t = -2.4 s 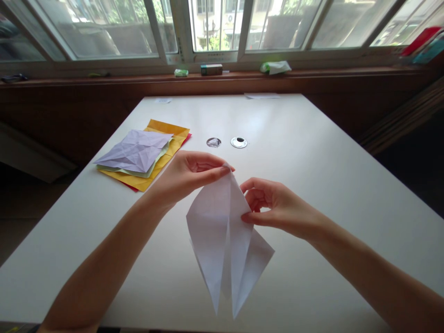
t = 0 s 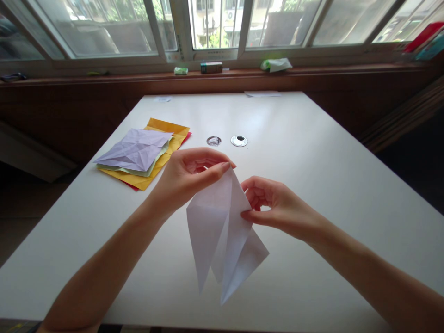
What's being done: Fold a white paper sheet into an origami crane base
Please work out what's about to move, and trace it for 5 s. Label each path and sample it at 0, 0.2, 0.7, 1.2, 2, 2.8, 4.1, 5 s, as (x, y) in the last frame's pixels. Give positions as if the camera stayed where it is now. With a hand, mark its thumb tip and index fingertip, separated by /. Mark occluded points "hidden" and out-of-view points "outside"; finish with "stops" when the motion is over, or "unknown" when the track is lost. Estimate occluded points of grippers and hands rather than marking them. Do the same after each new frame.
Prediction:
folded white origami paper: (225, 228) (226, 229) (225, 229) (230, 238) (229, 216) (227, 209) (226, 205) (226, 210)
left hand: (230, 165)/(232, 165) (230, 162)/(232, 165) (241, 170)/(237, 172) (234, 164)/(229, 178) (240, 193)/(238, 195) (228, 195)/(227, 191) (227, 195)/(225, 192) (235, 190)/(228, 192)
right hand: (248, 217)/(238, 200) (248, 216)/(238, 200) (248, 216)/(239, 197) (246, 220)/(236, 199) (237, 199)/(239, 199) (233, 200)/(230, 195) (236, 197)/(234, 196) (234, 194)/(236, 201)

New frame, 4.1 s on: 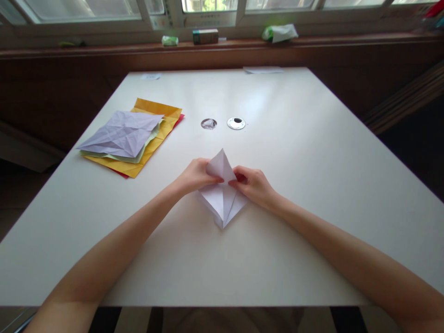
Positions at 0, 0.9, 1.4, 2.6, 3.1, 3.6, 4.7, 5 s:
left hand: (224, 181)/(221, 178) (232, 175)/(224, 178) (232, 167)/(225, 171) (232, 169)/(230, 155) (234, 175)/(225, 177) (230, 164)/(226, 170) (230, 175)/(223, 180) (232, 175)/(227, 179)
right hand: (233, 183)/(231, 181) (231, 179)/(233, 187) (232, 180)/(238, 188) (232, 180)/(237, 188) (231, 179)/(232, 186) (231, 180)/(237, 189) (232, 179)/(238, 190) (234, 179)/(233, 184)

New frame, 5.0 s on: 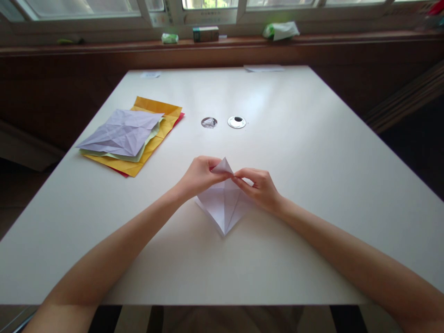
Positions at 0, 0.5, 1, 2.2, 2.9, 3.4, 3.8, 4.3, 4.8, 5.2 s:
left hand: (233, 175)/(228, 179) (238, 171)/(230, 176) (236, 165)/(232, 167) (227, 159)/(230, 160) (236, 159)/(230, 161) (238, 175)/(230, 178) (238, 176)/(234, 178) (241, 175)/(231, 179) (235, 173)/(231, 173) (231, 170)/(230, 171)

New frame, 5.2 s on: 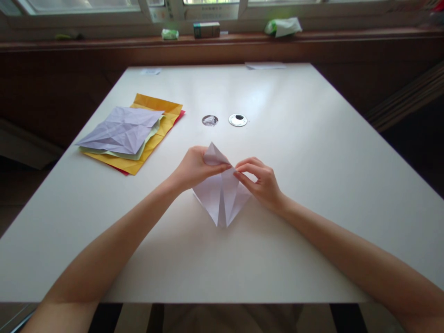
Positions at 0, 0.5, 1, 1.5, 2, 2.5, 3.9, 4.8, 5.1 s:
folded white origami paper: (221, 188) (221, 189) (221, 189) (221, 189) (225, 192) (224, 192) (229, 183) (231, 186) (231, 186)
left hand: (232, 167)/(230, 168) (232, 158)/(227, 160) (230, 154)/(223, 157) (230, 148)/(223, 155) (235, 157)/(231, 164) (236, 158)/(231, 158) (223, 169)/(217, 174) (224, 170)/(222, 170) (224, 169)/(218, 169)

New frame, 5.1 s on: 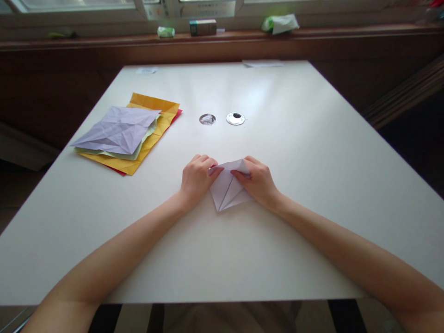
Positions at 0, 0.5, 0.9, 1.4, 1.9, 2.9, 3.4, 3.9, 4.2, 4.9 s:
folded white origami paper: (229, 185) (229, 185) (229, 182) (227, 173) (228, 166) (222, 185) (228, 189) (230, 185) (231, 187) (233, 180)
left hand: (222, 168)/(216, 169) (220, 168)/(212, 172) (226, 171)/(212, 176) (222, 170)/(209, 172) (221, 163)/(214, 158) (219, 224)/(229, 217) (203, 202)/(210, 200) (209, 212)/(223, 206) (211, 216)/(225, 211) (213, 220)/(231, 211)
right hand: (235, 170)/(237, 176) (235, 172)/(238, 177) (235, 171)/(241, 175) (241, 170)/(251, 165) (230, 174)/(229, 176) (236, 195)/(233, 199) (235, 198)/(229, 200) (237, 198)/(227, 202) (239, 199)/(228, 204) (230, 193)/(234, 195)

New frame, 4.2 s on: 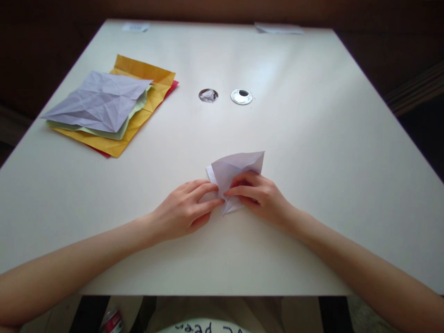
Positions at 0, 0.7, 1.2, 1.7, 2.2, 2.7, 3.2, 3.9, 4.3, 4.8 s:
left hand: (207, 208)/(224, 203) (210, 213)/(230, 204) (211, 212)/(228, 204) (212, 212)/(229, 205) (211, 213)/(226, 205) (211, 213)/(225, 205) (212, 213)/(226, 206) (211, 219)/(224, 214) (210, 223)/(219, 222) (214, 212)/(229, 203)
right hand: (240, 190)/(228, 196) (230, 184)/(235, 186) (234, 185)/(239, 189) stops

